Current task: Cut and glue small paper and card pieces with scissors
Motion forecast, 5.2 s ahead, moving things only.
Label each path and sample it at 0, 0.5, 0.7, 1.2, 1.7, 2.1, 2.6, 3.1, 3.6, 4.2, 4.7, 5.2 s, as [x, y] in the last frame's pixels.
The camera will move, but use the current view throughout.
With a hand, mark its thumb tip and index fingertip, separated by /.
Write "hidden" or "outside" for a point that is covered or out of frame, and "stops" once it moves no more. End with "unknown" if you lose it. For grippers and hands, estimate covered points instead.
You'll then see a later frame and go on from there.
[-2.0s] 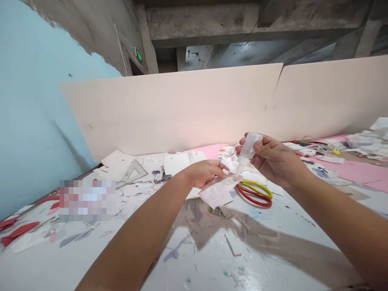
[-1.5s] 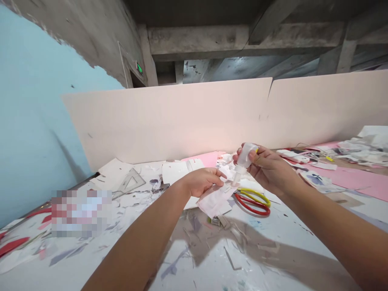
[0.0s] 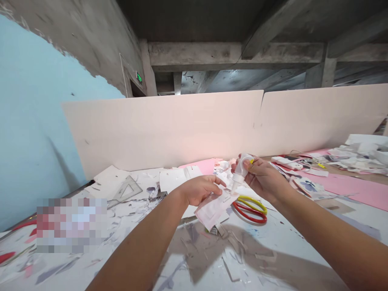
small glue bottle with yellow label: [242, 169] [242, 169] [242, 169] [242, 170] [243, 166] [240, 163] [253, 175] [259, 178] [243, 163] [244, 163] stops
pale pink paper piece: [215, 209] [216, 211] [217, 212] [218, 213] [217, 213] [211, 203] [221, 218] [227, 225] [218, 212] [215, 209] [216, 210] [216, 214]
left hand: [224, 195]/[225, 186] [224, 195]/[226, 186] [225, 196]/[227, 187] [230, 197]/[229, 189] [229, 196]/[228, 187] [222, 190]/[218, 183] [234, 203]/[230, 194] [239, 212]/[236, 202] [231, 197]/[226, 189] [229, 193]/[227, 185] [229, 193]/[228, 185] [231, 195]/[231, 188]
right hand: [241, 160]/[242, 158] [241, 161]/[242, 158] [240, 161]/[242, 161] [240, 163]/[242, 160] [242, 158]/[243, 156] [242, 157]/[238, 154] [250, 154]/[252, 156] [261, 151]/[261, 163] [247, 161]/[248, 153] [247, 161]/[247, 155] [246, 161]/[246, 157] [243, 162]/[245, 161]

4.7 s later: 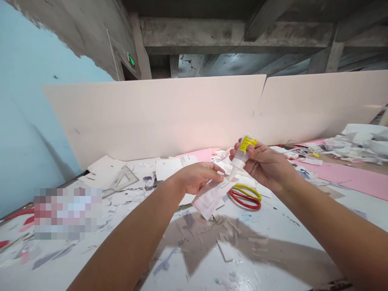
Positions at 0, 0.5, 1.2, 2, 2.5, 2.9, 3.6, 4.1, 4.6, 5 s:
small glue bottle with yellow label: [244, 152] [242, 153] [245, 153] [242, 155] [239, 156] [240, 155] [249, 139] [221, 163] [227, 165] [227, 165]
pale pink paper piece: [212, 198] [212, 201] [213, 200] [213, 198] [214, 198] [215, 198] [200, 183] [199, 179] [207, 167] [208, 165]
left hand: [226, 181]/[225, 173] [228, 183]/[227, 176] [226, 183]/[225, 176] [218, 182]/[222, 173] [218, 182]/[222, 173] [218, 182]/[221, 174] [204, 172]/[200, 168] [201, 168]/[199, 164] [203, 158]/[199, 155] [213, 172]/[204, 156]
right hand: [245, 148]/[245, 144] [242, 149]/[244, 148] [247, 155]/[247, 141] [241, 158]/[244, 142] [238, 159]/[241, 144] [239, 157]/[243, 142] [254, 138]/[255, 141] [222, 167]/[223, 167] [218, 175]/[221, 171] [216, 174]/[224, 168]

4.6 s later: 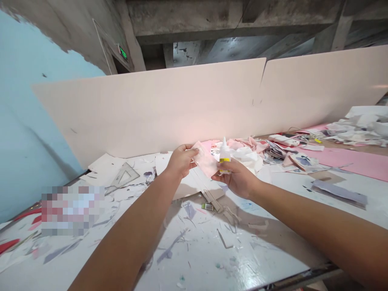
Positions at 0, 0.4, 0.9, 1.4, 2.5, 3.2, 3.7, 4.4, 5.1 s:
small glue bottle with yellow label: [225, 156] [226, 156] [218, 168] [223, 187] [181, 204] [162, 193] [125, 186] stops
pale pink paper piece: [206, 159] [206, 157] [193, 135] [185, 179] [146, 197] stops
red and yellow handled scissors: [233, 186] [233, 186] [233, 186] [233, 186] [233, 186] [233, 186] [233, 181] [240, 176] [232, 186]
large white cardboard sheet: [189, 178] [189, 178] [189, 178] [189, 178] [189, 178] [189, 178] [189, 178] [189, 178] [192, 169]
left hand: [200, 151]/[197, 148] [211, 164]/[202, 149] [191, 145]/[180, 115] [182, 183]/[176, 161] [140, 201]/[140, 179] [164, 191]/[159, 188] [131, 185]/[123, 186] [141, 184]/[138, 171] [181, 190]/[181, 196]
right hand: [217, 167]/[219, 162] [214, 166]/[223, 160] [214, 178]/[216, 174] [225, 197]/[224, 185] [184, 219]/[185, 203] [191, 215]/[187, 197] [237, 184]/[240, 183] [240, 181]/[248, 181] [224, 184]/[230, 194]

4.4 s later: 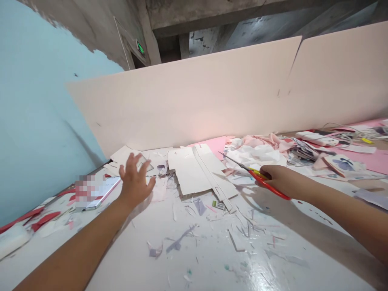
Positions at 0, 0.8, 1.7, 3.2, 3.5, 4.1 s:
red and yellow handled scissors: [258, 176] [249, 188] hidden [229, 207] stops
left hand: [153, 176]/[151, 163] [192, 185]/[191, 191] [196, 177]/[192, 183] [197, 179]/[197, 187] [194, 178]/[193, 187] [195, 179]/[193, 187]
right hand: [257, 181]/[266, 183] [238, 183]/[244, 195] unknown

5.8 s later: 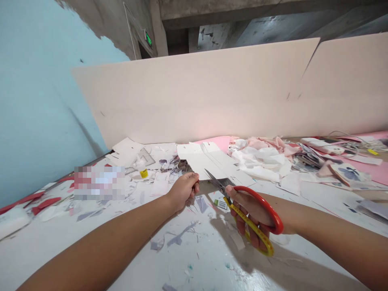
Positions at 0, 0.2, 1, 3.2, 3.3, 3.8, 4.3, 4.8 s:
red and yellow handled scissors: [242, 208] [242, 208] [241, 210] hidden [309, 204] [257, 171] [253, 176] [265, 194]
large white cardboard sheet: [208, 162] [208, 162] [206, 163] [191, 155] [194, 152] [193, 157] [182, 159] [166, 158]
left hand: [199, 174]/[197, 184] [200, 175]/[198, 184] [200, 179]/[197, 185] [197, 170]/[200, 178] [199, 169]/[203, 180] [213, 178]/[213, 202] [202, 172]/[206, 194] [189, 159]/[195, 177]

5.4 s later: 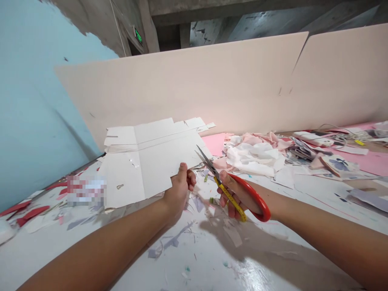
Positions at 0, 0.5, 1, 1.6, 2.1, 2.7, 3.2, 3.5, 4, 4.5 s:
red and yellow handled scissors: [232, 188] [230, 187] [224, 189] [223, 189] [237, 185] [264, 181] stops
large white cardboard sheet: [155, 160] [157, 162] [156, 162] [156, 164] [161, 157] [173, 158] [194, 162] [174, 159] [197, 159] [240, 150]
small rectangular card piece: hidden hidden hidden hidden hidden hidden [231, 191] [225, 206] [238, 179] [243, 173]
left hand: [183, 161]/[193, 181] [188, 163]/[194, 176] [187, 164]/[192, 175] [186, 165]/[192, 176] [186, 161]/[191, 175] [197, 172]/[201, 191] [197, 175]/[193, 197] [189, 168]/[187, 185] [204, 177]/[194, 199] [159, 166]/[157, 168]
right hand: [218, 173]/[222, 195] [214, 174]/[220, 194] [215, 176]/[222, 195] [214, 177]/[221, 196] [226, 190]/[238, 197] [231, 170]/[231, 170] [223, 183]/[222, 184] [217, 202]/[217, 205] [228, 174]/[231, 175] [237, 163]/[242, 165]

